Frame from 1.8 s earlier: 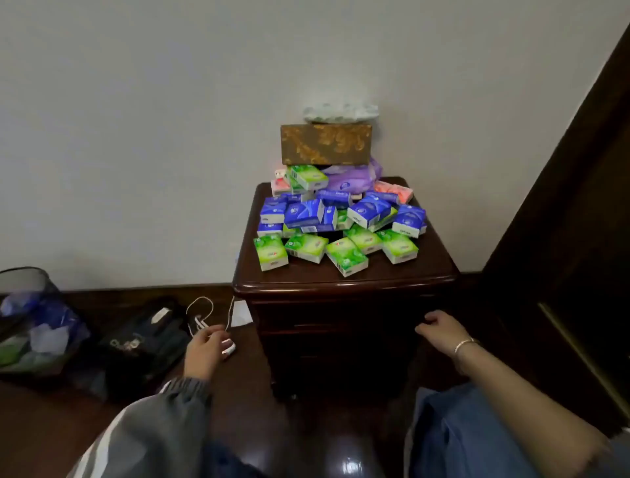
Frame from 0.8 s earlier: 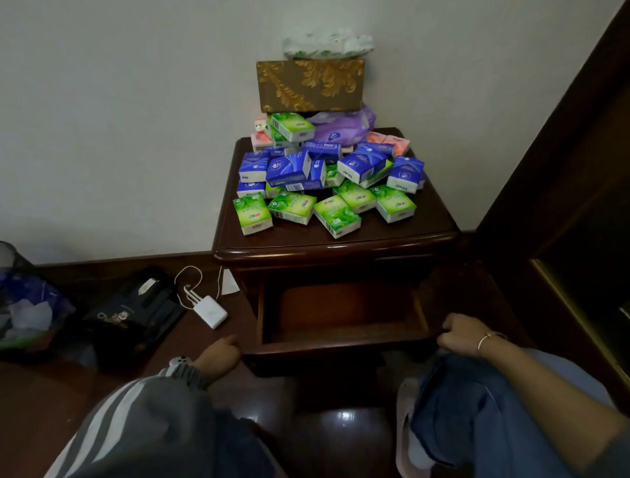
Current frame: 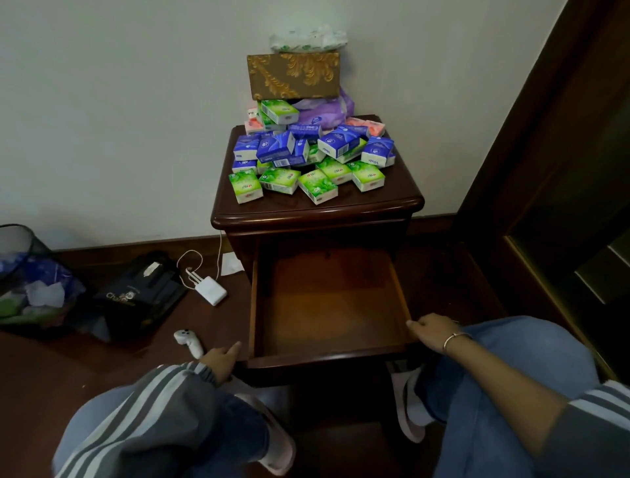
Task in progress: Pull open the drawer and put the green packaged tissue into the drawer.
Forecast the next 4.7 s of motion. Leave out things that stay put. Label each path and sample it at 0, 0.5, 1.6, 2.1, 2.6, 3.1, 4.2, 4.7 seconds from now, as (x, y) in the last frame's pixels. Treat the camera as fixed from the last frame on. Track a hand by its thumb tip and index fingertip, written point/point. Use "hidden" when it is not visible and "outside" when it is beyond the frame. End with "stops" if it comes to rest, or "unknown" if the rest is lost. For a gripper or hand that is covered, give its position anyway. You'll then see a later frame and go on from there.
pair of green tissue packs: (246, 186) (246, 186) (270, 199) (290, 192) (289, 194) (288, 191) (281, 193) (246, 271)
green tissue pack: (318, 186) (318, 186) (330, 195) (369, 210) (372, 212) (372, 164) (376, 184) (345, 274)
green tissue pack: (366, 176) (366, 176) (366, 176) (366, 176) (366, 176) (366, 176) (366, 194) (335, 283)
left hand: (239, 341)/(237, 357) (216, 221)/(204, 208) (274, 213)/(272, 179) (300, 208)/(286, 182) (296, 210)/(283, 177) (295, 206)/(280, 174) (296, 201)/(275, 182) (262, 272)/(244, 261)
right hand: (407, 320)/(419, 341) (371, 204)/(373, 182) (334, 212)/(337, 199) (369, 230)/(377, 203) (371, 228)/(380, 205) (369, 179)/(382, 160) (364, 202)/(383, 187) (340, 294)/(351, 276)

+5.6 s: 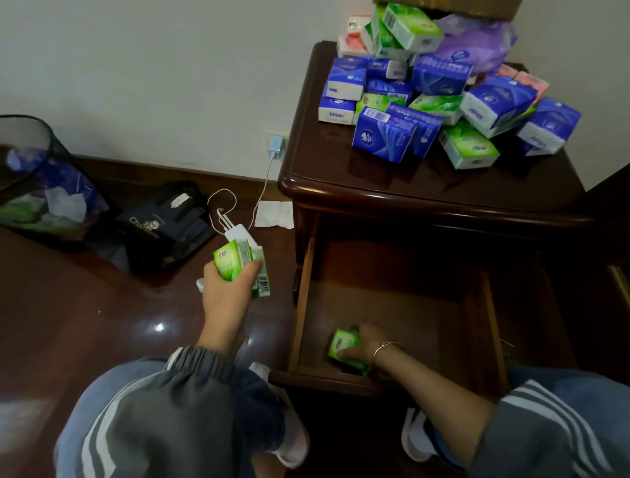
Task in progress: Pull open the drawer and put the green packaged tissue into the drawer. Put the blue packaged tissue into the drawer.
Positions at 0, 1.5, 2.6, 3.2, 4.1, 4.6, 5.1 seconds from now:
pair of green tissue packs: (240, 265) (319, 297) (345, 348) (346, 343) stops
green tissue pack: (346, 348) (319, 340) stops
pair of blue tissue packs: (392, 133) (392, 133) (392, 133) (392, 133) (403, 142) (383, 155) (385, 157)
left hand: (258, 258)/(237, 255) (343, 307)/(314, 288) (309, 335)/(313, 330) (292, 291)/(285, 274) (395, 161)/(425, 113) (404, 129)/(391, 135) (404, 133)/(388, 138)
right hand: (335, 353)/(352, 332) (328, 279)/(327, 290) (342, 349)/(338, 344) (510, 249)/(506, 235) (538, 190)/(571, 171) (569, 171)/(565, 171) (536, 117)/(559, 126)

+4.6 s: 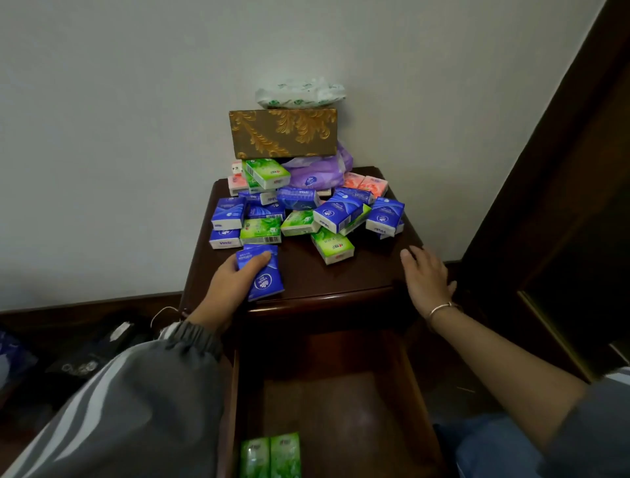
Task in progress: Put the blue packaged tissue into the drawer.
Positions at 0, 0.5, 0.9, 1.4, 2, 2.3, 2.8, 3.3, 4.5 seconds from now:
pair of blue tissue packs: (261, 272) (264, 272) (264, 272) (264, 271) (265, 270) (261, 277) (242, 426) (196, 408) (212, 413)
blue tissue pack: (385, 216) (385, 218) (393, 206) (335, 208) (341, 202) (363, 215) (361, 398) (322, 398) (258, 415)
blue tissue pack: (338, 212) (338, 212) (338, 212) (338, 212) (329, 222) (344, 228) (348, 423) (314, 420) hidden
left hand: (268, 252)/(265, 254) (270, 254)/(266, 256) (270, 252)/(265, 253) (270, 252)/(263, 253) (271, 249)/(264, 252) (265, 255)/(259, 257) (244, 406)/(234, 393) (193, 388)/(190, 388) (211, 388)/(207, 382)
right hand: (404, 250)/(410, 247) (374, 214)/(396, 215) (384, 203)/(393, 205) (320, 206)/(346, 205) (332, 204)/(342, 200) (353, 216)/(358, 208) (356, 405)/(352, 390) (317, 401)/(319, 391) (236, 389)/(229, 399)

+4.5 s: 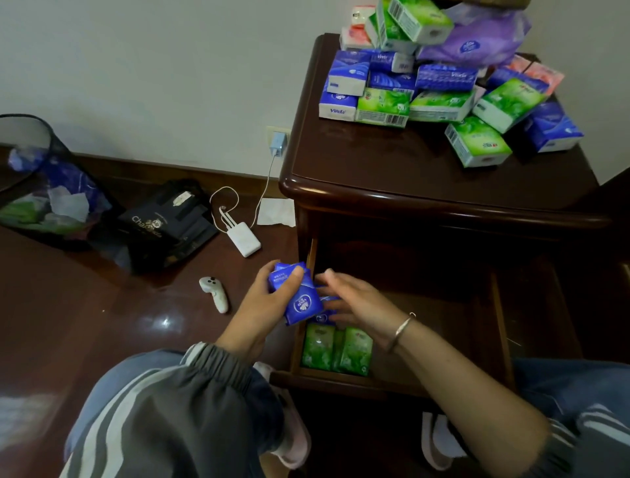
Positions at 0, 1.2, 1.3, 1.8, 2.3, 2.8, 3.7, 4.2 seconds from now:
pair of blue tissue packs: (296, 292) (354, 308) stops
pair of blue tissue packs: (345, 82) (345, 82) (345, 82) (345, 82) (345, 82) (345, 82) (345, 82) (339, 68)
left hand: (300, 269)/(289, 262) (316, 293)/(319, 302) (317, 294)/(320, 302) (318, 296)/(319, 302) (319, 296)/(316, 304) (314, 294)/(313, 303) (396, 95)/(378, 69) (352, 76)/(325, 49)
right hand: (322, 276)/(312, 283) (353, 308)/(358, 304) (353, 309)/(359, 305) (350, 292)/(351, 284) (380, 305)/(375, 322) (395, 298)/(385, 313) (558, 197)/(569, 174) (562, 197)/(571, 173)

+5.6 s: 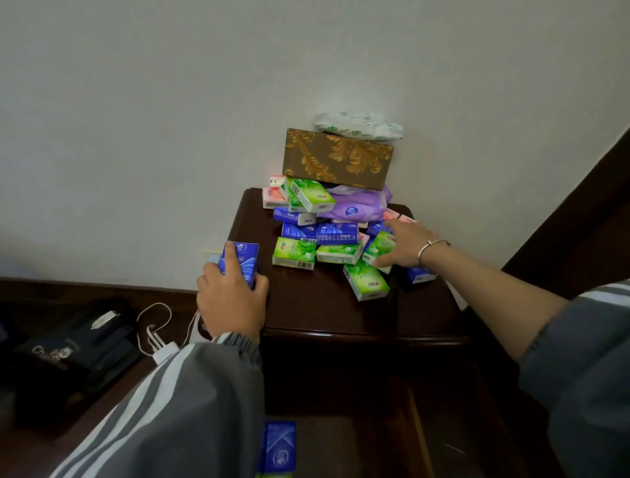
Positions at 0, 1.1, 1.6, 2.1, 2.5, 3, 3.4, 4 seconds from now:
pair of blue tissue packs: (240, 262) (232, 262) (188, 430) (221, 400) (238, 404) (295, 445) (338, 426) (309, 444)
pair of green tissue packs: (380, 250) (397, 387) outside outside outside outside stops
left hand: (259, 277)/(227, 247) (247, 272)/(213, 247) (199, 431)/(168, 410) (231, 404)/(210, 386) (248, 411)/(227, 384) (307, 474)/(287, 404) (237, 454)/(216, 431) (250, 477)/(233, 465)
right hand: (371, 263)/(382, 224) (385, 432)/(395, 361) outside/(312, 463) outside/(312, 477) outside/(308, 471) (295, 440)/(298, 435) (344, 424)/(345, 412) (307, 467)/(301, 445)

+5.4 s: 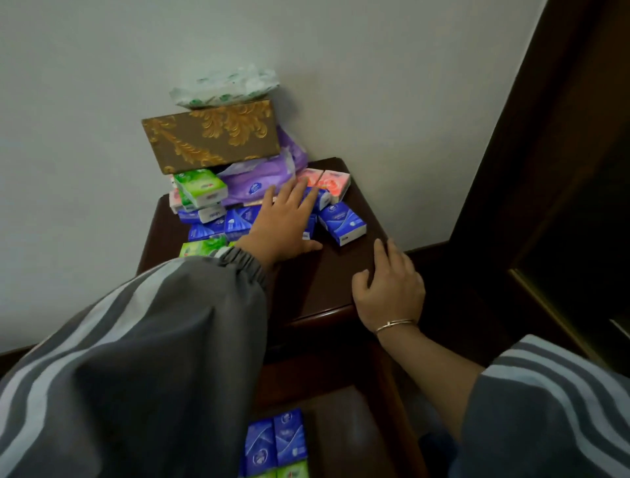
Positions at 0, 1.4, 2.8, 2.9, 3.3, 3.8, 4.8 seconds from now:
pair of blue tissue packs: (313, 209) (274, 259) (216, 285) (181, 285) (167, 287) (172, 286) (164, 356)
blue tissue pack: (242, 221) (242, 221) (242, 221) (242, 221) (242, 221) (243, 223) (366, 273)
blue tissue pack: (342, 223) (342, 223) (342, 223) (342, 223) (325, 246) (324, 259) (353, 280)
left hand: (320, 241)/(313, 185) (283, 258)/(261, 227) (226, 279)/(196, 274) (189, 280)/(165, 277) (174, 277)/(166, 275) (177, 277)/(165, 273) (173, 354)/(171, 334)
right hand: (364, 270)/(382, 242) (363, 271)/(376, 236) (361, 275)/(370, 239) (360, 275)/(366, 242) (328, 276)/(330, 256) (246, 235)/(250, 195) (345, 301)/(376, 279)

